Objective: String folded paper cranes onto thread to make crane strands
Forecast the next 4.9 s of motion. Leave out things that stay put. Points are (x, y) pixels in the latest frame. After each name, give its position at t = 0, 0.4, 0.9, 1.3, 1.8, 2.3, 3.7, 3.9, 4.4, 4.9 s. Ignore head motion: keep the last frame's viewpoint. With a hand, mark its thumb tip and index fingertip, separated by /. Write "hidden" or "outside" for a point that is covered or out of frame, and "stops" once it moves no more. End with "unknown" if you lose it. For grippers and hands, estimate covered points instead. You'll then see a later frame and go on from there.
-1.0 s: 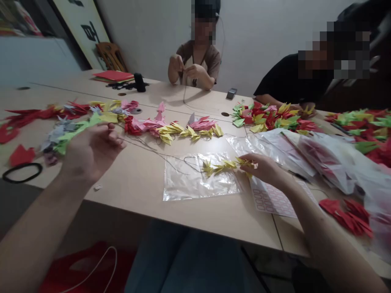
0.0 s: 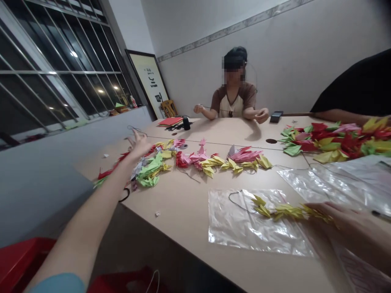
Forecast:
strand of yellow paper cranes: (290, 212) (294, 210) (300, 204) (299, 205) (293, 208) (299, 207) (282, 212) (280, 209) (280, 215) (279, 213)
clear zip bag with red seal: (257, 221) (257, 221) (257, 221) (257, 221) (257, 221) (257, 221) (257, 221) (257, 221) (246, 206) (248, 202)
left hand: (161, 140)/(157, 141) (258, 193)/(256, 193) (256, 206)/(254, 207) (240, 191)/(245, 195) (238, 189)/(245, 191) (248, 186)/(249, 192) (262, 208)/(262, 206) (264, 211)/(265, 207) (269, 220)/(267, 216) (264, 217)/(267, 213)
right hand: (312, 211)/(306, 208) (320, 212)/(311, 197) (314, 214)/(311, 197) (275, 205)/(278, 208) (271, 215)/(272, 194) (260, 212)/(259, 193) (281, 218)/(280, 215) (288, 215)/(288, 218) (281, 228)/(288, 225) (287, 224)/(292, 230)

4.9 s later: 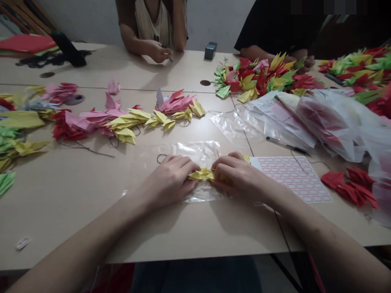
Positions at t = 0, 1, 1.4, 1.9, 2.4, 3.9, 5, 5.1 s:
left hand: (196, 179)/(198, 175) (197, 184)/(196, 178) (199, 180)/(197, 179) (196, 177)/(194, 178) (196, 177)/(194, 180) (197, 181)/(191, 182) (202, 182)/(201, 186) (201, 182)/(200, 185)
right hand: (215, 179)/(219, 183) (213, 179)/(209, 178) (212, 184)/(208, 172) (215, 181)/(214, 177) (214, 178)/(215, 181) (209, 185)/(213, 183) (213, 181)/(214, 177) (213, 180)/(215, 176)

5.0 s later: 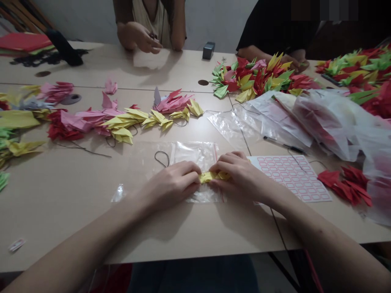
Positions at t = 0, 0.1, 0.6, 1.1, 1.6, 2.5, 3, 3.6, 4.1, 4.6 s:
clear zip bag with red seal: (170, 173) (170, 172) (170, 173) (169, 173) (167, 173) (165, 172) (162, 173) (159, 173) stops
left hand: (199, 181)/(198, 185) (198, 180)/(198, 183) (197, 178)/(198, 180) (199, 181)/(199, 184) (199, 182)/(198, 184) (199, 179)/(198, 181) (199, 182)/(197, 183) (203, 181)/(203, 184) (173, 187)/(170, 169) (171, 175)/(168, 167)
right hand: (211, 179)/(212, 175) (210, 179)/(212, 175) (214, 179)/(214, 177) (208, 181)/(212, 177) (207, 187)/(209, 177) (216, 179)/(217, 174) (205, 186)/(206, 175) (212, 181)/(210, 177) (226, 175)/(220, 169) (227, 175)/(221, 171)

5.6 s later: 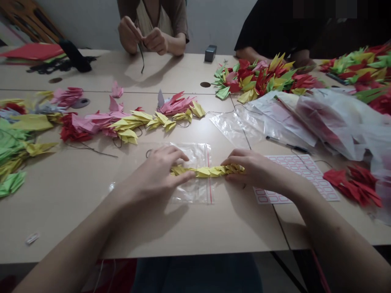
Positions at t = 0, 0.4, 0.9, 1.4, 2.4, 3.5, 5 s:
strand of yellow paper cranes: (206, 172) (206, 171) (205, 172) (207, 170) (212, 176) (213, 176) (218, 174)
clear zip bag with red seal: (161, 173) (161, 173) (161, 173) (161, 173) (166, 174) (162, 176) (154, 179)
left hand: (191, 172)/(187, 163) (185, 172)/(181, 175) (201, 169)/(197, 169) (204, 166)/(202, 159) (219, 169)/(214, 175) (217, 174)/(208, 181) (221, 166)/(220, 171)
right hand: (228, 175)/(222, 169) (228, 174)/(223, 170) (226, 175)/(221, 170) (226, 175)/(221, 169) (226, 174)/(220, 168) (226, 174)/(220, 169) (239, 178)/(231, 170)

